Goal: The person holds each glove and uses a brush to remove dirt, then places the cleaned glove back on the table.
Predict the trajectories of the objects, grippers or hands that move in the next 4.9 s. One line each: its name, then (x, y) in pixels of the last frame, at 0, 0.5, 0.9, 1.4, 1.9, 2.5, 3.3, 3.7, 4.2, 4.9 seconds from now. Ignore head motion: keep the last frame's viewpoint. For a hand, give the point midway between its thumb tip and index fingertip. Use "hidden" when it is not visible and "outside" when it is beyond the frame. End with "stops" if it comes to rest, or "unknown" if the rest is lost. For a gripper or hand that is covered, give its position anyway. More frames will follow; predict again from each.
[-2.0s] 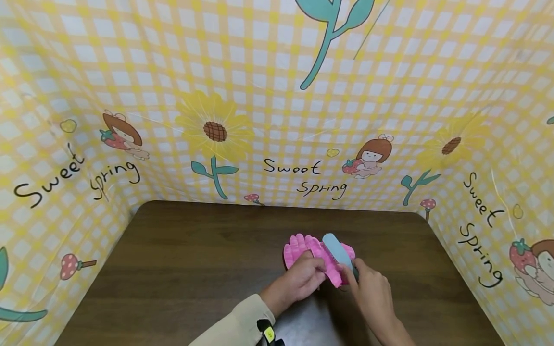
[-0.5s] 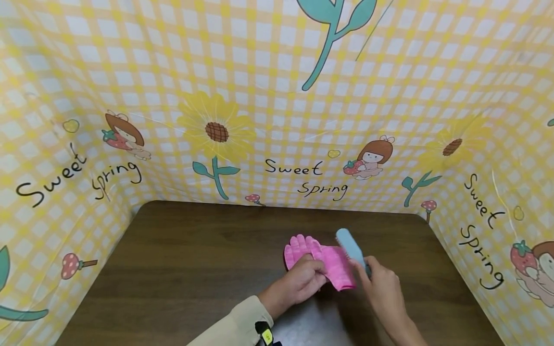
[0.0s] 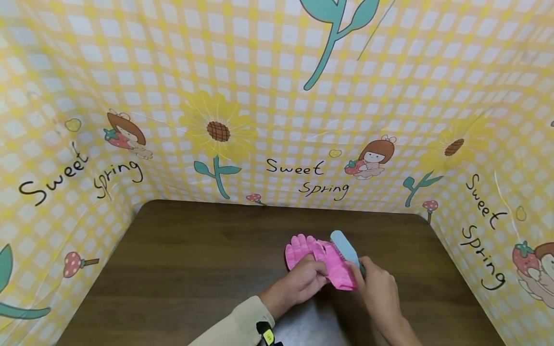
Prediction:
light blue brush: (348, 253) (354, 249) (366, 247) (339, 257) (349, 252) (354, 252) (337, 259) (347, 255) (353, 254) (359, 251)
right hand: (341, 263) (347, 260) (357, 255) (333, 270) (342, 262) (346, 261) (333, 273) (339, 265) (344, 263) (350, 263)

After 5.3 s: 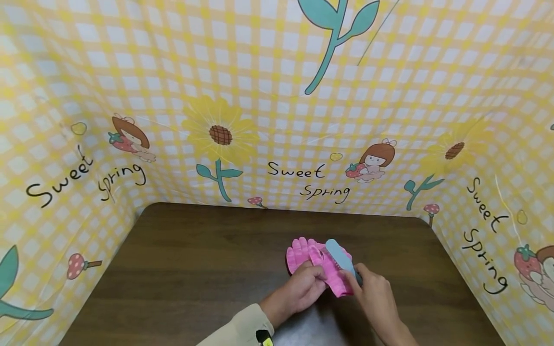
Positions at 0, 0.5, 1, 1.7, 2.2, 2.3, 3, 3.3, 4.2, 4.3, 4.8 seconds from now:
light blue brush: (344, 260) (353, 256) (366, 251) (343, 257) (348, 256) (350, 255) (346, 257) (342, 258) (353, 255) (354, 255) (365, 250)
right hand: (337, 272) (345, 266) (356, 263) (335, 271) (341, 269) (342, 268) (341, 269) (336, 272) (345, 265) (346, 265) (355, 263)

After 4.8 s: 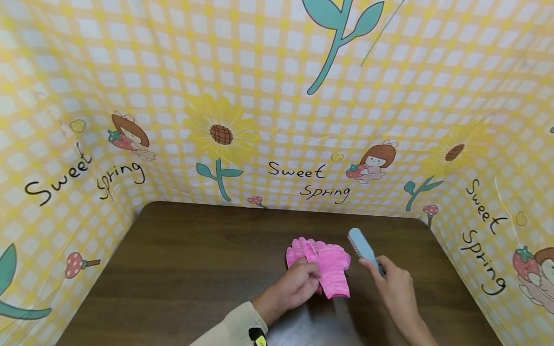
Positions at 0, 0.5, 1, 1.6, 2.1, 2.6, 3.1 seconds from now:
pink knit glove: (331, 265) (329, 266) (331, 266) (322, 263) (296, 262) (272, 263) (264, 266)
light blue brush: (365, 251) (344, 256) (349, 254) (368, 254) (378, 260) (378, 266) (377, 269)
left hand: (312, 266) (312, 267) (312, 267) (306, 257) (279, 256) (259, 254) (248, 256)
right hand: (355, 263) (337, 268) (342, 265) (360, 265) (371, 267) (370, 277) (369, 279)

